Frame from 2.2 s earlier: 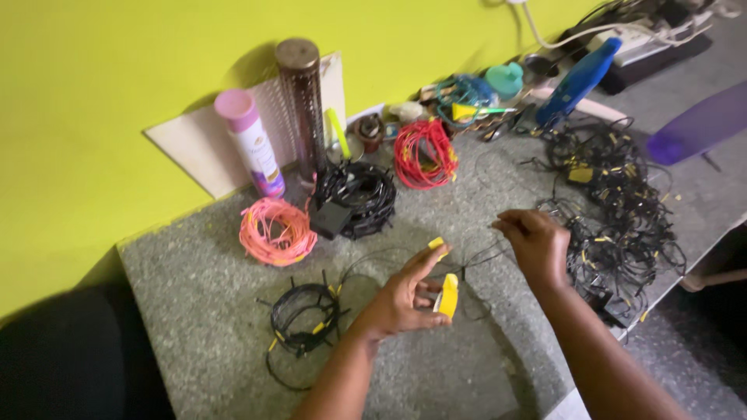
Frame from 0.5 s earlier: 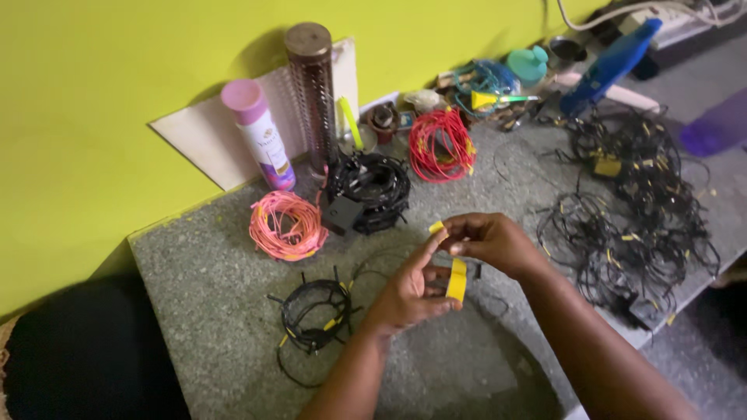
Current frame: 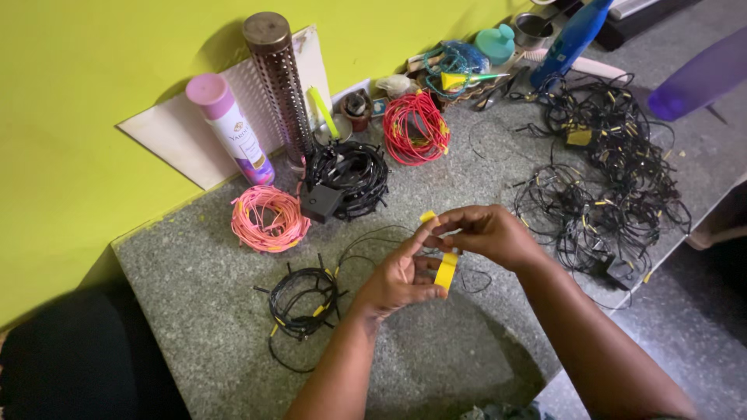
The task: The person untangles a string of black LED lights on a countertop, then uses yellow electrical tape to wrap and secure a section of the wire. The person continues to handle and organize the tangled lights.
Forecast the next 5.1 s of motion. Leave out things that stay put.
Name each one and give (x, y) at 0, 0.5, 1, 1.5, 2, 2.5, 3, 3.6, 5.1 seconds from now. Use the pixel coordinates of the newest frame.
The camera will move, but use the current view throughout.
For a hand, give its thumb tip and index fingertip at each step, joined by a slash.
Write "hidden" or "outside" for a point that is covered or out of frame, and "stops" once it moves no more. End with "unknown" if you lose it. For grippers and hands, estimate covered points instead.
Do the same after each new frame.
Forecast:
yellow electrical tape roll: (445, 273) (456, 321) (448, 241) (440, 184) stops
black LED light string: (303, 301) (303, 301) (303, 301) (303, 301) (303, 301) (307, 301) (314, 327) (349, 415) (346, 377)
small piece of yellow tape: (427, 217) (465, 245) (504, 275) (496, 288) (499, 286) (501, 283) (519, 239) (603, 168) (587, 176)
left hand: (442, 294)/(434, 217) (440, 330)/(470, 254) (462, 263)/(449, 212) (448, 191)/(448, 173) (450, 220)/(447, 215) (439, 240)/(440, 244) (472, 226)/(467, 217) (422, 303)/(407, 238) (541, 211)/(530, 204)
right hand: (450, 241)/(439, 224) (478, 252)/(475, 243) (510, 284)/(508, 272) (502, 296)/(501, 287) (505, 295)/(505, 285) (508, 294)/(506, 282) (518, 246)/(511, 236) (601, 179)/(585, 167) (586, 188)/(552, 182)

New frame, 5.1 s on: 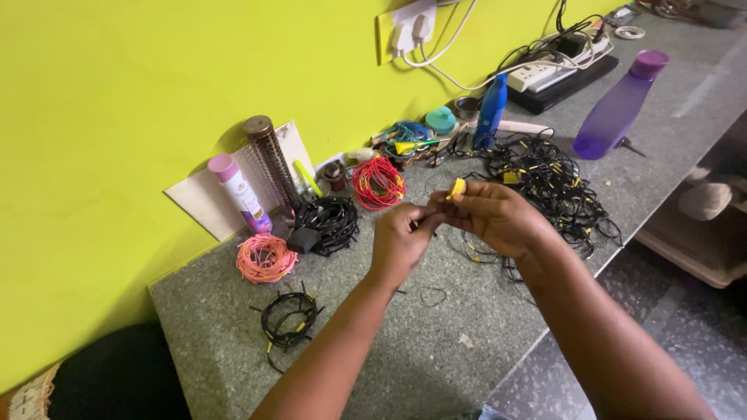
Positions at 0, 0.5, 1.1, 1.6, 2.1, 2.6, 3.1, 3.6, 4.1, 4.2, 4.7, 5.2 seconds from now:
small piece of yellow tape: (458, 188) (538, 202) (474, 256) (432, 243) (435, 251) (438, 259) (441, 267) (448, 269) (453, 259) (457, 256) (445, 246) (442, 247)
left hand: (441, 218)/(434, 215) (398, 194)/(401, 199) (412, 199)/(412, 200) (436, 254)/(428, 226) (431, 251)/(425, 249) (436, 255)/(433, 252) (436, 259)/(429, 258) (441, 263)/(436, 262) (447, 272)/(447, 258) (453, 277)/(448, 258) (441, 253)/(438, 250) (433, 246)/(432, 256)
right hand: (458, 196)/(438, 195) (538, 209)/(523, 203) (471, 266)/(468, 258) (432, 255)/(430, 247) (435, 260)/(431, 251) (443, 266)/(437, 245) (446, 271)/(440, 254) (453, 266)/(454, 259) (464, 256)/(464, 252) (466, 252)/(465, 248) (459, 252)/(462, 246) (448, 252)/(453, 255)

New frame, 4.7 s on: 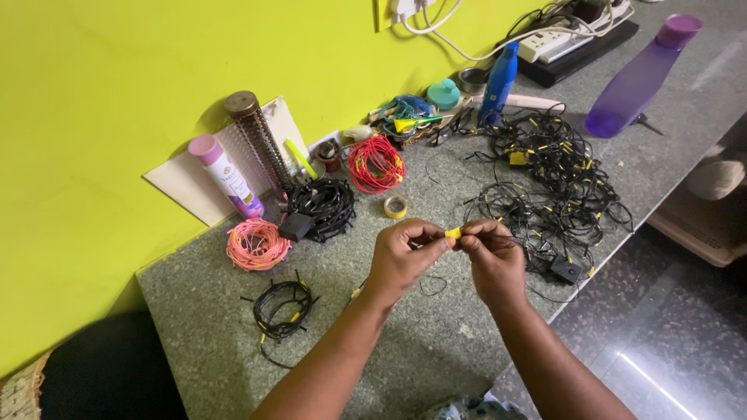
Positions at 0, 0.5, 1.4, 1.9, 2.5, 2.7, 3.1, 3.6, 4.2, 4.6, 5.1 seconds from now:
black LED light string: (282, 308) (283, 307) (282, 309) (284, 307) (284, 307) (283, 306) (285, 309) (290, 307) (290, 309) (292, 310) (303, 286)
small piece of yellow tape: (453, 233) (449, 235) (446, 235) (447, 241) (450, 239) (447, 239) (452, 228) (457, 217) (455, 227) stops
left hand: (449, 242)/(446, 238) (440, 234)/(439, 244) (443, 238)/(436, 233) (441, 243)/(436, 246) (444, 241)/(440, 242) (444, 240)/(442, 241) (410, 237)/(406, 231) (286, 324)/(295, 303) (267, 343)/(288, 332) (286, 343)/(290, 332) (308, 298)/(301, 295)
right hand: (466, 239)/(470, 232) (455, 240)/(461, 244) (453, 234)/(457, 229) (450, 243)/(449, 233) (456, 239)/(449, 233) (455, 237)/(447, 232) (465, 226)/(460, 231) (470, 209)/(464, 210) (464, 242)/(475, 245) (392, 306)/(383, 296) (366, 377)/(357, 350)

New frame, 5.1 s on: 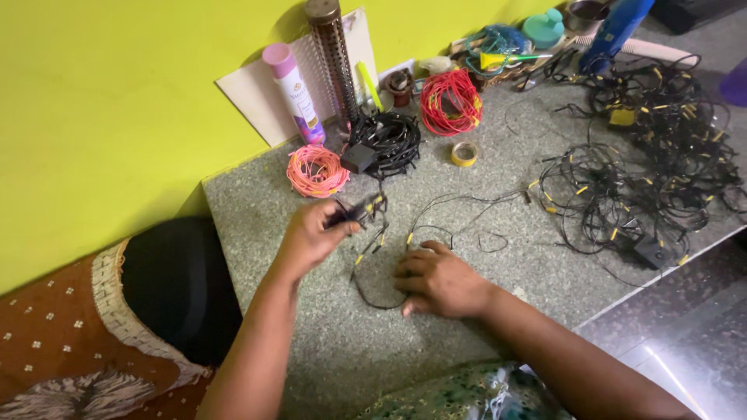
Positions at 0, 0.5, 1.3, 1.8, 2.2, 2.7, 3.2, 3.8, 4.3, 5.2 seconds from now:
black LED light string: (356, 215) (372, 196) (422, 170) (449, 179) (461, 192) (470, 190) (470, 196) (478, 208) (485, 208) (461, 184)
left hand: (360, 228)/(352, 224) (352, 177)/(365, 181) (410, 150)/(432, 156) (431, 160)/(451, 164) (459, 188)/(469, 186) (478, 201)/(485, 193) (449, 172)/(474, 182) (470, 200)/(496, 200) (441, 151)/(510, 205) (458, 179)/(490, 172)
right hand: (405, 314)/(400, 287) (464, 251)/(464, 245) (500, 228)/(481, 196) (491, 216)/(487, 217) (508, 195)/(498, 196) (484, 193)/(489, 182) (504, 197)/(512, 175) (498, 189)/(492, 157) (500, 183)/(487, 153) (499, 198)/(497, 151)

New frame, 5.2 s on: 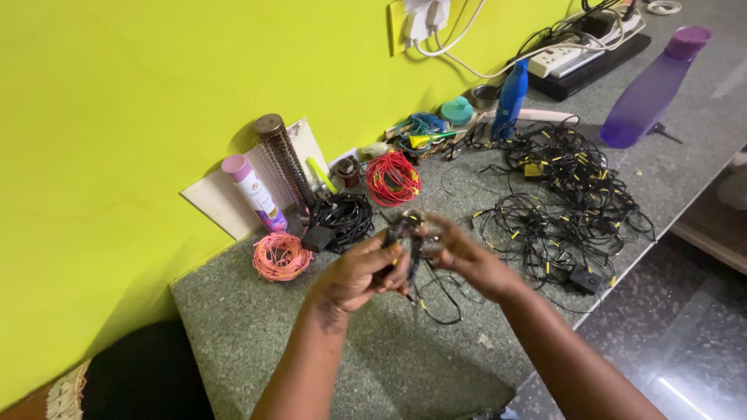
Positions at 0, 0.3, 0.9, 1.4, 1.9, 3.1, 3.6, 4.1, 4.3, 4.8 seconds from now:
black LED light string: (403, 247) (350, 221) (408, 243) (411, 258) (369, 239) (334, 249) (336, 249) (337, 253) (340, 270) (335, 288)
left hand: (394, 243)/(421, 233) (344, 208)/(363, 186) (423, 243)/(419, 247) (412, 260)/(434, 249) (346, 227)/(388, 205) (300, 246)/(343, 217) (305, 246)/(345, 216) (307, 250)/(348, 222) (316, 266)/(357, 239) (310, 293)/(352, 263)
right hand: (437, 253)/(430, 215) (428, 293)/(417, 277) (439, 267)/(434, 250) (463, 225)/(444, 207) (436, 266)/(439, 220) (422, 236)/(413, 233) (417, 248)/(415, 247) (418, 243)/(419, 245) (419, 233)/(420, 232) (409, 217)/(409, 213)

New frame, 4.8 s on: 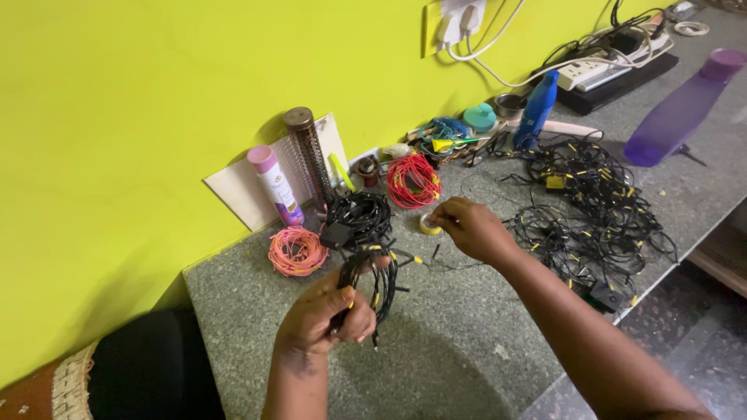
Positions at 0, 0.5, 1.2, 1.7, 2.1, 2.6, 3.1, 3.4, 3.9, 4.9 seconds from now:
black LED light string: (368, 288) (348, 295) (349, 283) (357, 288) (352, 280) (356, 238) (361, 205) (368, 202) (432, 246) (463, 301)
left hand: (344, 291)/(385, 264) (327, 299)/(367, 271) (335, 290)/(368, 269) (347, 299)/(374, 277) (337, 285)/(367, 265) (338, 226)/(372, 202) (335, 178)/(364, 161) (374, 180)/(379, 173) (436, 251)/(441, 253) (465, 317)/(468, 320)
right hand: (437, 221)/(436, 218) (415, 210)/(414, 206) (442, 121)/(451, 119) (450, 111)/(450, 110) (442, 156)/(438, 151) (437, 282)/(429, 269) (455, 312)/(445, 295) (458, 333)/(446, 313) (480, 258)/(482, 251) (475, 235)/(469, 233)

